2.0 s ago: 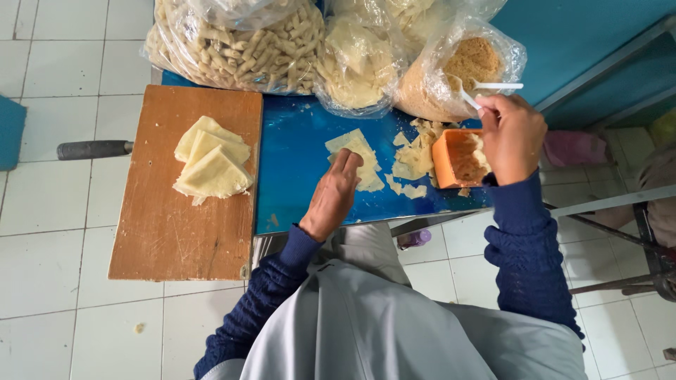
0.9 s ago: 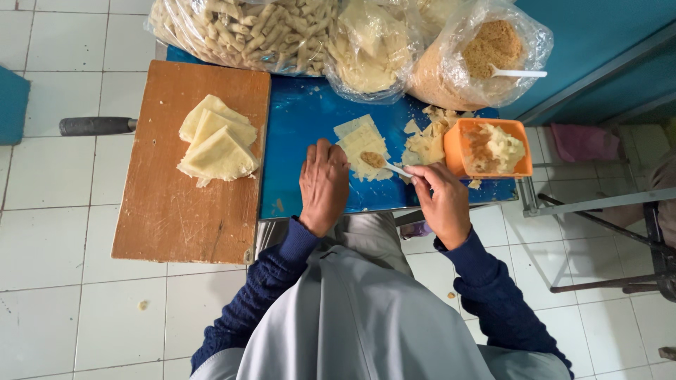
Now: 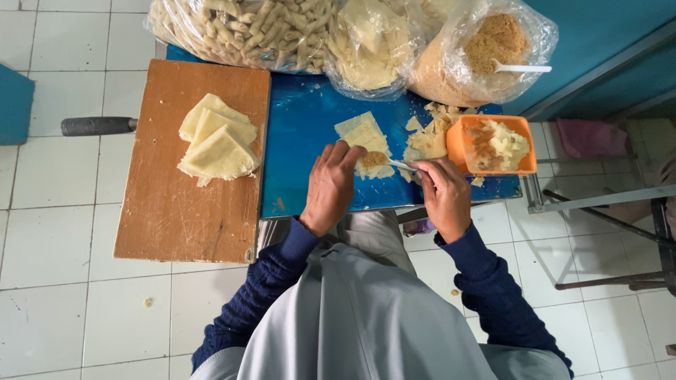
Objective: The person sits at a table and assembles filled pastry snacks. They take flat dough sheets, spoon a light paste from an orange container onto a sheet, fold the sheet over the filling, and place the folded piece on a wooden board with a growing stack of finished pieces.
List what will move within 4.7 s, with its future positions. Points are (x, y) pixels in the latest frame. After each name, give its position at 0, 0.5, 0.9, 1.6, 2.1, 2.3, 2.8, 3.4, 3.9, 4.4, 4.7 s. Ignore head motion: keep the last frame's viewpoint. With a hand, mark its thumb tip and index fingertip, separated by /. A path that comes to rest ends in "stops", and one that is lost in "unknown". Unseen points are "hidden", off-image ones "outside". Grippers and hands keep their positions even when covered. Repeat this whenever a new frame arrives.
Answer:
white plastic spoon: (391, 161) (393, 159) (511, 69) (495, 52) stops
left hand: (347, 165)/(363, 154) (351, 157)/(354, 150) (359, 167)/(360, 150) (356, 177)/(360, 154) (361, 178)/(364, 154) (361, 180)/(365, 155) (362, 155)/(364, 156) (367, 160)/(364, 156) (364, 149)/(363, 152) (357, 156)/(363, 147) (364, 151)/(362, 150)
right hand: (422, 171)/(415, 162) (425, 173)/(419, 163) (527, 98)/(529, 81) (395, 171)/(398, 166) (386, 171)/(384, 155) (382, 169)/(383, 163) (381, 155)/(382, 151) (385, 157)/(380, 152) (374, 164)/(378, 153) (375, 153)/(377, 152) (376, 158)/(376, 149)

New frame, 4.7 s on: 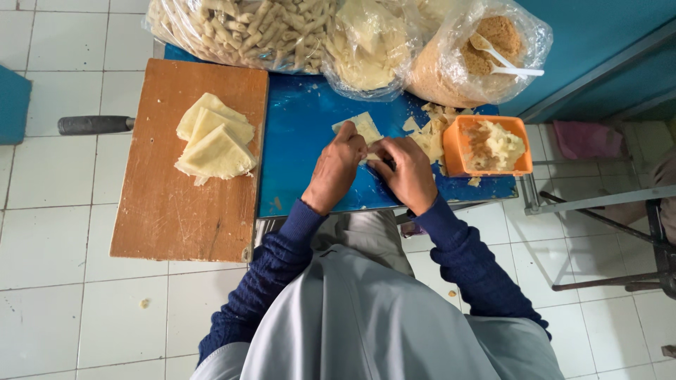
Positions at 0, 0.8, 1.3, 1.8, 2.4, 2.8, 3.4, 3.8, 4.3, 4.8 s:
white plastic spoon: (514, 71) (514, 71) (514, 71) (514, 71) (514, 71) (514, 71) (501, 80) (492, 86) (502, 68) (459, 120)
thin pastry wrapper: (369, 151) (366, 138) (380, 104) hidden hidden hidden hidden hidden hidden hidden
thin pastry wrapper: hidden (364, 146) (364, 146) (364, 146) (361, 142) (365, 146) (365, 146) (366, 146) (356, 164) (348, 172)
left hand: (362, 151)/(360, 150) (356, 183)/(365, 159) (364, 181)/(368, 159) (363, 178)/(366, 158) (354, 174)/(361, 155) (348, 167)/(356, 152) (348, 155)/(338, 142) (348, 149)/(343, 142) (342, 166)/(334, 148) (327, 178)/(322, 152)
right hand: (374, 158)/(374, 150) (390, 144)/(369, 114) (378, 99)/(378, 62) (385, 111)/(369, 91) (375, 152)/(373, 145) (527, 72)/(530, 71) (520, 92)/(522, 94) (507, 89)/(508, 92) (534, 93)/(534, 89) (488, 140)/(485, 133)

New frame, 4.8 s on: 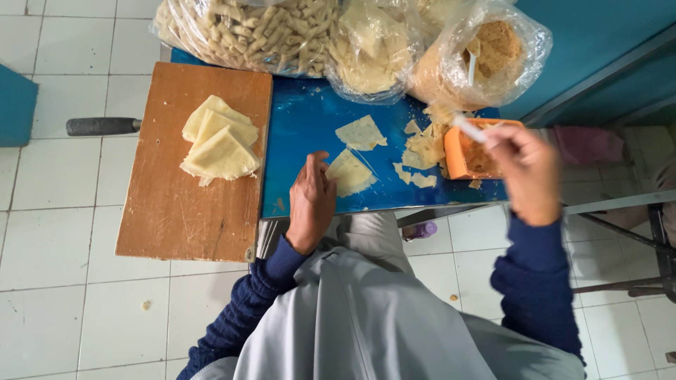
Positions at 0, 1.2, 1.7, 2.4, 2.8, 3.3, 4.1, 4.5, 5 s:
white plastic spoon: (461, 123) (497, 88) (493, 62) stops
thin pastry wrapper: (350, 174) (353, 172) (354, 171) (353, 170) (351, 171) (351, 168) (351, 167) (349, 162) (347, 154)
left hand: (329, 181)/(325, 154) (347, 188)/(340, 176) (344, 187)/(344, 180) (342, 181)/(344, 178) (344, 183)/(345, 179) (341, 173)/(343, 173) (343, 172)/(342, 170) (340, 184)/(343, 169) (342, 196)/(350, 174)
right hand: (490, 143)/(486, 136) (519, 117)/(519, 116) (414, 176)/(406, 173) (372, 189)/(371, 174) (365, 184)/(364, 174) (361, 174)/(359, 168) (359, 173)/(358, 166) (372, 177)/(354, 152) (355, 159)/(344, 129)

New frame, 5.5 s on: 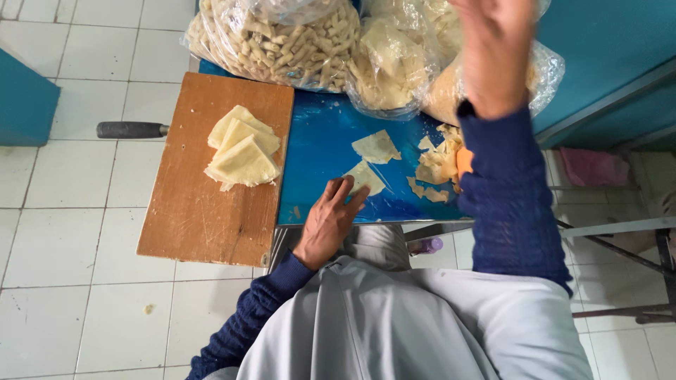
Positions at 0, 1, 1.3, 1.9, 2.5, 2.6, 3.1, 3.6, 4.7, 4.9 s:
white plastic spoon: (501, 82) (493, 78) (506, 96) (501, 95) (374, 180) (374, 179) (378, 180) (378, 179) (497, 108) (497, 108)
left hand: (359, 207)/(367, 186) (355, 209)/(362, 187) (352, 208)/(362, 187) (346, 198)/(346, 177) (341, 182)/(337, 181) (342, 180)/(340, 179) (341, 178)/(345, 170) (343, 180)/(347, 166) (354, 192)/(353, 176) (354, 192)/(353, 178)
right hand: (480, 1)/outside (511, 99)/(515, 101) (515, 109)/(521, 114) (520, 112)/(520, 108) (393, 184)/(392, 179) (393, 183)/(392, 178) (397, 183)/(395, 177) (396, 180)/(396, 175) (396, 195)/(393, 189) (375, 201)/(382, 182)

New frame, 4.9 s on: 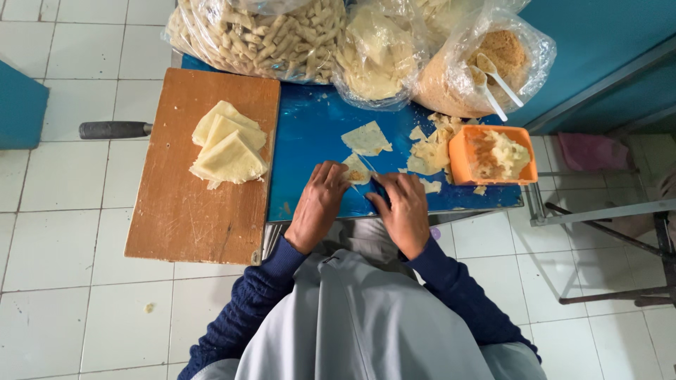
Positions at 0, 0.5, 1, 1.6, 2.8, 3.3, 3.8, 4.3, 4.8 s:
thin pastry wrapper: (356, 171) (354, 168) (355, 168) (356, 171) (357, 164) (351, 157) hidden hidden hidden
thin pastry wrapper: (365, 138) (365, 138) (365, 138) (365, 138) (365, 138) (365, 138) (365, 138) (371, 139) (362, 162)
left hand: (347, 185)/(346, 171) (351, 185)/(347, 179) (347, 176)/(350, 172) (350, 177)/(349, 175) (345, 166)/(351, 160) (325, 167)/(332, 143) (356, 138)/(343, 128) (357, 131)/(353, 129) (342, 161)/(339, 164)
right hand: (370, 193)/(376, 174) (365, 178)/(366, 174) (361, 176)/(362, 168) (362, 178)/(363, 172) (374, 173)/(365, 157) (371, 163)/(363, 149) unknown

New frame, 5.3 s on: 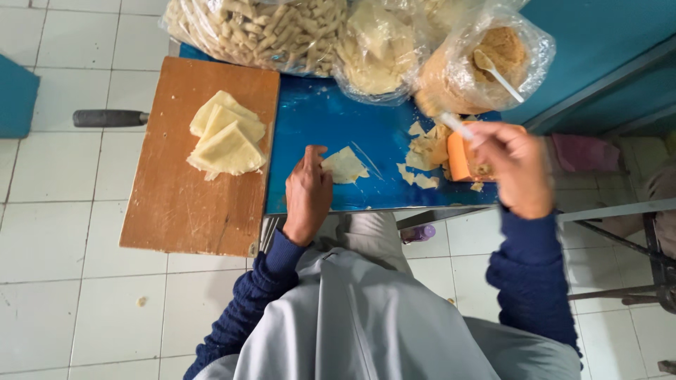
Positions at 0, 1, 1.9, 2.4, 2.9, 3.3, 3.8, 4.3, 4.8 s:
white plastic spoon: (449, 120) (366, 174) (487, 88) stops
left hand: (324, 171)/(322, 149) (336, 171)/(331, 148) (347, 179)/(339, 158) (347, 179)/(342, 162) (343, 178)/(343, 169) (343, 166)/(342, 166) (344, 168)/(343, 168) (340, 165)/(341, 162) (341, 166)/(340, 163)
right hand: (477, 142)/(469, 131) (399, 186)/(388, 176) (456, 131)/(454, 126) (356, 182)/(361, 163) (359, 169)/(358, 165) (361, 168)/(360, 162) (355, 173)/(356, 164) (356, 168)/(359, 161) (358, 168)/(361, 159)

